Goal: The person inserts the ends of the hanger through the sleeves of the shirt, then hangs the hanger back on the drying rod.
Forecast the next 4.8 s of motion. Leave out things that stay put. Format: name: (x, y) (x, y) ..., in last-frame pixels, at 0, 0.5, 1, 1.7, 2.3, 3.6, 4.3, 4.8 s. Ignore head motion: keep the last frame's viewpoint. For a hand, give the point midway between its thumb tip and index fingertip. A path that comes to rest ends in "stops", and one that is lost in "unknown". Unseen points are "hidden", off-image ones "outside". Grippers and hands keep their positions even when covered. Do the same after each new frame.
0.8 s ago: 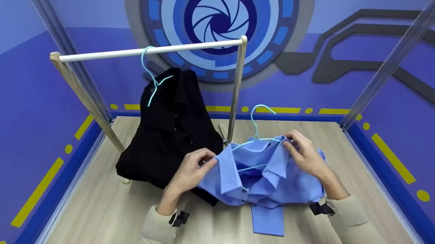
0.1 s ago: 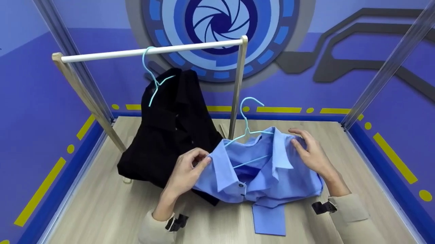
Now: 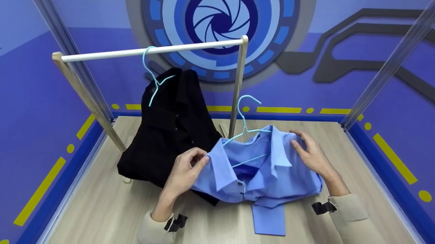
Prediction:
light blue shirt on a teal hanger: (256, 174) (251, 172) (246, 171) (238, 167) (232, 168) (218, 170) (212, 163) (209, 160)
left hand: (212, 161) (205, 160) (198, 160) (190, 161) (185, 162) (164, 168) (152, 166) (147, 165)
right hand: (293, 139) (295, 143) (299, 145) (287, 154) (277, 159) (262, 161) (264, 159) (264, 163)

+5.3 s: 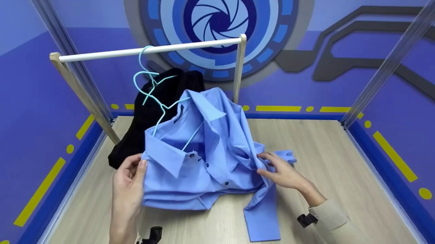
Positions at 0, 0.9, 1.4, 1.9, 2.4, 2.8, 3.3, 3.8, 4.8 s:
light blue shirt on a teal hanger: (208, 155) (208, 150) (210, 144) (212, 140) (212, 137) (212, 137) (211, 139) (210, 142) (206, 142)
left hand: (149, 161) (151, 156) (157, 145) (161, 136) (159, 128) (160, 124) (162, 122) stops
right hand: (259, 164) (255, 171) (248, 171) (246, 172) (245, 180) (250, 188) (245, 188) (240, 189) (232, 188)

